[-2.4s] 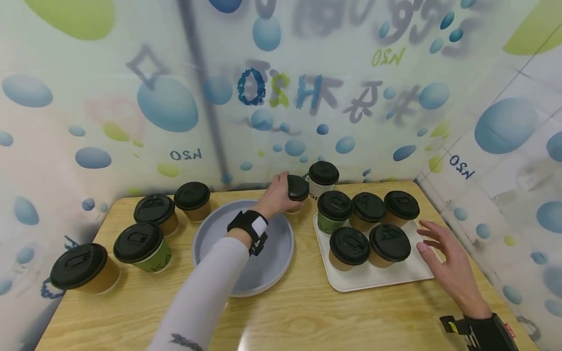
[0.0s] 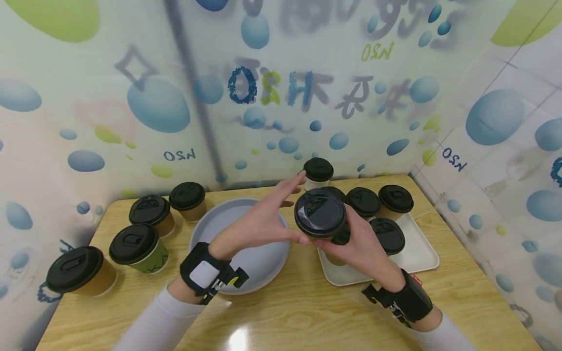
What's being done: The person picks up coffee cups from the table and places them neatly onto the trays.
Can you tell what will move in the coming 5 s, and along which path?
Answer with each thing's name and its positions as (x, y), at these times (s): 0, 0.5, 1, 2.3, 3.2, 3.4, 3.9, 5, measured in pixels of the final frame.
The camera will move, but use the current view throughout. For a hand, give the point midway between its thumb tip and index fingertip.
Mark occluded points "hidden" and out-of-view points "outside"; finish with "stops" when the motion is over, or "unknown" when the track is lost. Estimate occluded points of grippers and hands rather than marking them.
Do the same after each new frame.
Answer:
brown paper cup with black lid: (320, 216) (369, 212) (406, 206) (419, 230) (414, 231) (420, 223) stops
white rectangular tray: (374, 245) (374, 245) (374, 245) (374, 245) (374, 245) (374, 245) (373, 245) (389, 232)
left hand: (305, 203) (278, 199) (264, 210) (251, 244) (316, 271) (316, 269) (326, 275) (337, 247)
right hand: (319, 222) (369, 220) (417, 218) (421, 232) (421, 243) (433, 245) (442, 245) (446, 232)

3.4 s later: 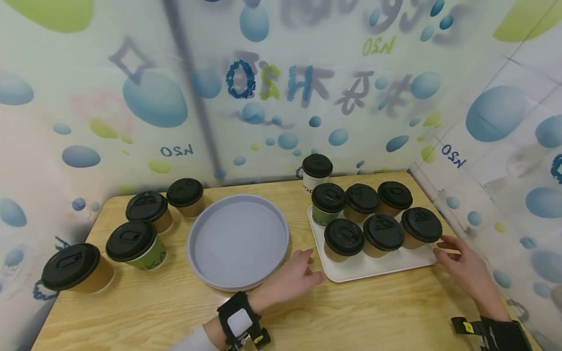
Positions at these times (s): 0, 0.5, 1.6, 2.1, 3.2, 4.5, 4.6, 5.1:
white rectangular tray: (373, 242) (373, 242) (389, 229) stops
white paper cup with black lid: (316, 173) (316, 173) (316, 173) (316, 173) (316, 173) (313, 173) (310, 173) (295, 176)
left hand: (315, 266) (326, 272) (336, 244) (292, 237) (207, 217) (195, 215) stops
right hand: (432, 242) (441, 242) (446, 229) (348, 235) (308, 189) (311, 172) (308, 172) (293, 175)

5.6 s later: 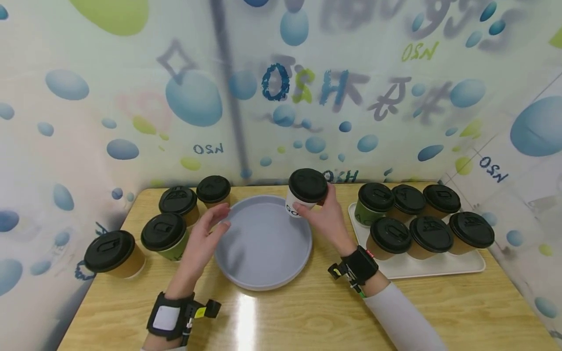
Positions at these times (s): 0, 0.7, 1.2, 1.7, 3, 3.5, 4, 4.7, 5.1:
white paper cup with black lid: (306, 192) (286, 203) stops
brown paper cup with black lid: (116, 254) (116, 254) (116, 254) (116, 254) (116, 255) (118, 254) (87, 253) (161, 234) (258, 237)
left hand: (223, 212) (222, 213) (222, 213) (224, 213) (106, 238) (109, 244) (77, 243) (158, 223) (252, 232)
right hand: (304, 193) (285, 203) (289, 208) (312, 245) (309, 239) stops

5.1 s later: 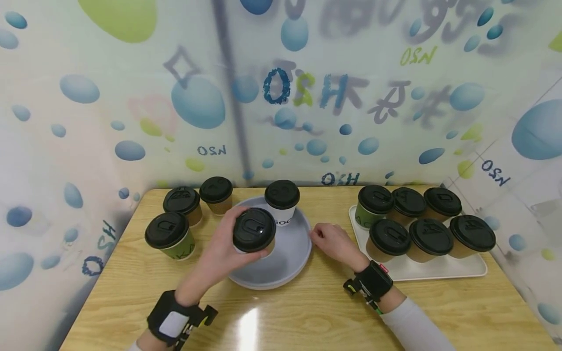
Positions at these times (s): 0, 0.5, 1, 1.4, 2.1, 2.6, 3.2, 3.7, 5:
brown paper cup with black lid: (255, 233) (283, 234) (292, 234) (296, 232) (287, 204) stops
left hand: (252, 231) (280, 230) (287, 231) (288, 230) (280, 279) (291, 274) (301, 263) (261, 227) (169, 224)
right hand: (308, 238) (309, 237) (308, 235) (309, 233) (307, 226) (313, 236) (311, 246) (308, 242) (309, 240)

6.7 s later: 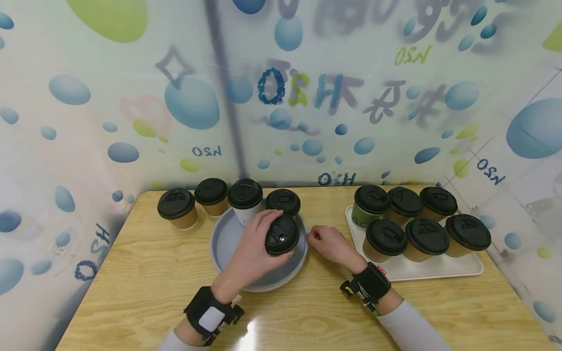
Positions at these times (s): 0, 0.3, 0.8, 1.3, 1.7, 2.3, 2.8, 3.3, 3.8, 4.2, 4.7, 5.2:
green paper cup with black lid: (282, 237) (287, 237) (292, 235) (295, 235) (288, 222) stops
brown paper cup with black lid: (178, 209) (178, 209) (178, 209) (178, 209) (178, 209) (178, 209) (178, 209) (178, 207) (179, 207) (166, 204) (169, 205) (209, 219)
left hand: (283, 233) (288, 233) (290, 232) (291, 230) (273, 232) (205, 225) (169, 210) (170, 199) (169, 202) (157, 201) (161, 204) (204, 217)
right hand: (305, 241) (305, 239) (306, 238) (306, 234) (311, 243) (301, 263) (304, 255) (305, 250) (305, 246) stops

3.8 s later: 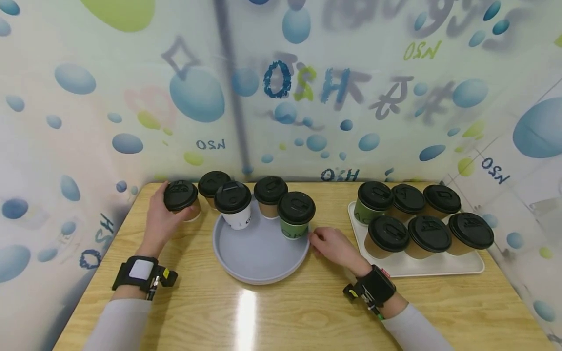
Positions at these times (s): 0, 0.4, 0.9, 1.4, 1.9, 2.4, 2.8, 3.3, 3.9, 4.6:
brown paper cup with black lid: (183, 200) (170, 197) (174, 198) (214, 212) (262, 239) (281, 244) (285, 247) (290, 241) stops
left hand: (173, 194) (161, 193) (166, 196) (208, 210) (257, 237) (279, 242) (278, 244) (256, 242) (222, 234) (189, 213)

